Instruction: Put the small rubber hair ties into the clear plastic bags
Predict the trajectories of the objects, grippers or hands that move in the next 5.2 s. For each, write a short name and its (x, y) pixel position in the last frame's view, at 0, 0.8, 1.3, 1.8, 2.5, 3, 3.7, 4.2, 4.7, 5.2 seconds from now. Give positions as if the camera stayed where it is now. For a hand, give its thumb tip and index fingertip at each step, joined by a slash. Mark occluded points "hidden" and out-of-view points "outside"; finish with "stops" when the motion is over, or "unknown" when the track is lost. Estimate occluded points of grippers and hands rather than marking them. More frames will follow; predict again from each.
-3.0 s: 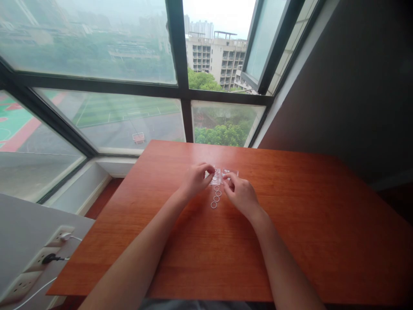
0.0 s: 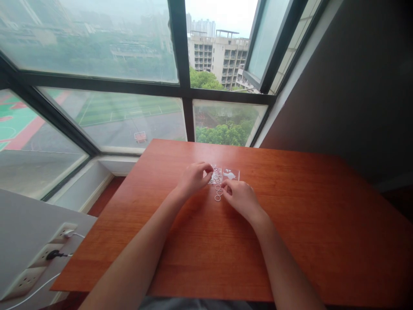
small white rubber hair tie: (217, 198) (217, 198) (217, 198) (217, 198) (217, 198) (217, 198) (217, 198) (217, 198) (218, 198) (223, 182)
small white rubber hair tie: (219, 193) (220, 193) (222, 178) (217, 176) hidden hidden hidden hidden hidden hidden
small white rubber hair tie: (218, 189) (218, 189) (218, 189) (218, 189) (218, 189) (220, 188) (223, 177) hidden hidden hidden
left hand: (211, 174)/(213, 175) (212, 175)/(214, 176) (223, 178)/(222, 183) (215, 176)/(217, 177) (212, 174)/(215, 175) (213, 175)/(216, 176) (223, 178)/(222, 180) (213, 175)/(215, 176) (210, 173)/(212, 173) (216, 174)/(217, 176)
right hand: (224, 190)/(222, 189) (224, 192)/(223, 194) (224, 184)/(224, 185) (225, 186)/(224, 185) (223, 194)/(222, 195) (224, 191)/(223, 193) (225, 183)/(224, 183) (225, 185)/(223, 184) (220, 198)/(221, 199) (225, 186)/(224, 186)

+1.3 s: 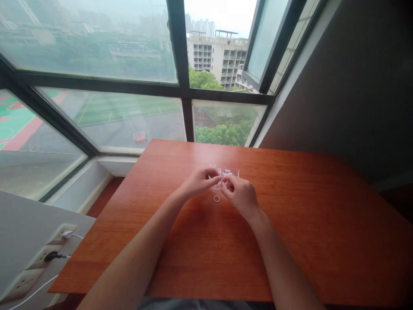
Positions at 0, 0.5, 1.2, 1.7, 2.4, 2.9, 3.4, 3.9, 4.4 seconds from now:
small white rubber hair tie: (217, 199) (217, 199) (217, 199) (217, 199) (217, 199) (217, 199) (218, 198) (222, 182) (223, 177)
small white rubber hair tie: (217, 188) (217, 188) (217, 188) (219, 188) (222, 177) hidden hidden hidden hidden
left hand: (222, 178)/(221, 183) (215, 176)/(216, 177) (211, 175)/(214, 175) (213, 175)/(215, 176) (222, 178)/(222, 180) (212, 176)/(214, 176) (210, 173)/(211, 174) (215, 174)/(216, 176) (221, 178)/(221, 181)
right hand: (224, 184)/(223, 185) (224, 186)/(223, 185) (222, 194)/(221, 195) (223, 191)/(223, 193) (225, 183)/(223, 183) (225, 185)/(223, 184) (220, 198)/(221, 199) (224, 186)/(224, 186) (227, 181)/(226, 181)

